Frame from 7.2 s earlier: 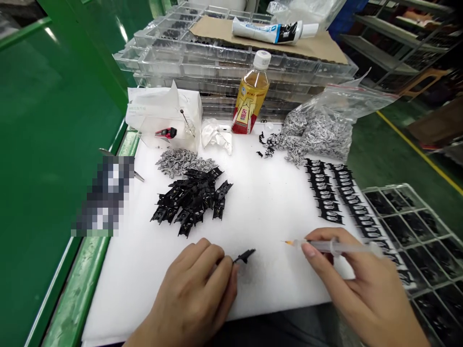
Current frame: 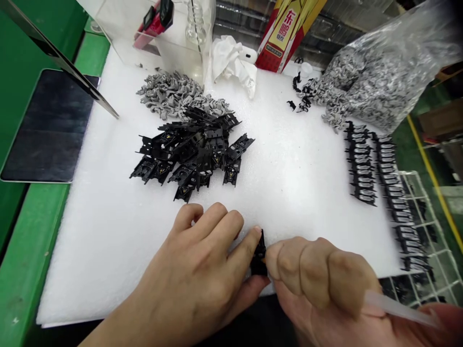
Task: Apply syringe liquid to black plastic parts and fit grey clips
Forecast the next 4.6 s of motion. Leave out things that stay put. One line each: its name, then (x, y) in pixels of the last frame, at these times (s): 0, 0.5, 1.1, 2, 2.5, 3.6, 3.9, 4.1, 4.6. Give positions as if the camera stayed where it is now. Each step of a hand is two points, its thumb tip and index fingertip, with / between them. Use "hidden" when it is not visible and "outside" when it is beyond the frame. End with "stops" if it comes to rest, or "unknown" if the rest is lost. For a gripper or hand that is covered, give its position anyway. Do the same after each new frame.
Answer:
clear syringe with orange needle: (347, 293) (348, 295) (348, 297) (348, 299) (350, 301) (325, 143) (320, 112) (289, 108) hidden
black plastic part: (259, 254) (258, 254) (258, 254) (259, 254) (260, 254) (256, 257) (254, 244) hidden hidden
left hand: (263, 268)/(259, 235) (262, 266)/(259, 235) (263, 267)/(258, 235) (266, 269)/(261, 234) (266, 272)/(259, 237) (252, 252)/(240, 247) (243, 236)/(230, 255) (245, 234)/(236, 245) (244, 232)/(238, 241)
right hand: outside/(364, 320) (456, 315)/(365, 330) (437, 317)/(356, 334) (428, 295)/(345, 330) (379, 289)/(345, 330) unknown

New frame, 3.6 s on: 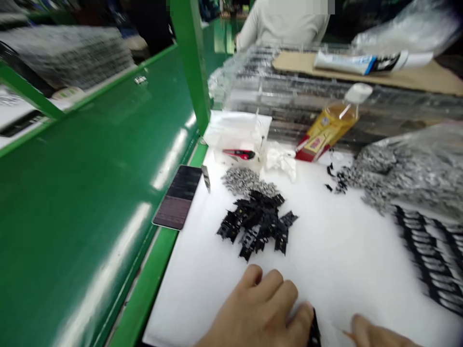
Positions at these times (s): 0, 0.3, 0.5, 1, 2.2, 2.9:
clear syringe with orange needle: (373, 228) (363, 199) (332, 191) hidden (337, 188) (337, 188)
black plastic part: (314, 330) (311, 315) hidden hidden (308, 328) (314, 331)
left hand: (309, 324)/(297, 313) (297, 303)/(288, 318) (299, 301)/(293, 310) (299, 298)/(294, 306) outside/(304, 308) outside/(314, 312)

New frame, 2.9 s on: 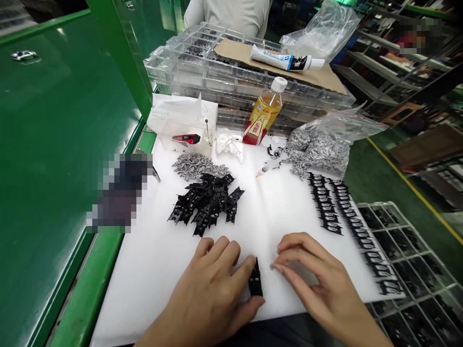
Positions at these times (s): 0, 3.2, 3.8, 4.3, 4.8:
small grey clip: (273, 266) (269, 245) (264, 271) (252, 278) (254, 280)
left hand: (261, 298)/(255, 265) (249, 271)/(244, 264) (255, 298)/(252, 265) (251, 291)/(253, 268) (249, 295)/(265, 261)
right hand: (283, 266)/(276, 268) (278, 252)/(271, 247) (275, 269)/(269, 277) (268, 280)/(252, 284) (282, 277)/(270, 256)

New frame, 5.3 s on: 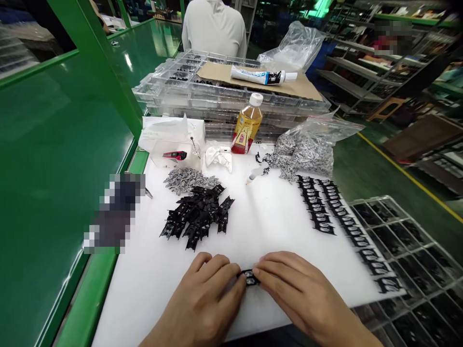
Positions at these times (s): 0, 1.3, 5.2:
clear syringe with orange needle: (258, 173) (258, 173) (314, 259)
black plastic part: (250, 278) (251, 274) (328, 238)
right hand: (268, 286)/(253, 274) (268, 293)/(250, 284) (303, 259)/(304, 256)

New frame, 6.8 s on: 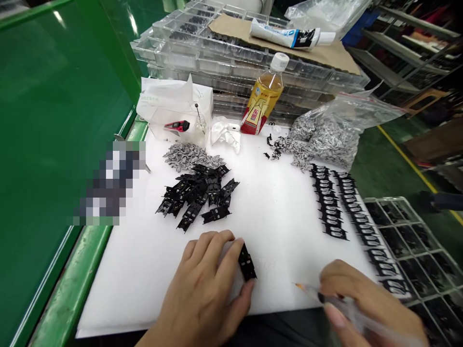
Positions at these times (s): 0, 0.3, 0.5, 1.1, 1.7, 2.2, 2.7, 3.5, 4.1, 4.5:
clear syringe with orange needle: hidden (347, 309) (382, 297) (321, 280) (317, 284) (317, 287) (319, 287) (321, 290) (321, 294) (321, 296)
black plastic part: (247, 262) (249, 267) (253, 278) stops
left hand: (245, 277)/(246, 244) (245, 282)/(252, 249) (247, 290)/(252, 259) (250, 286)/(255, 260) stops

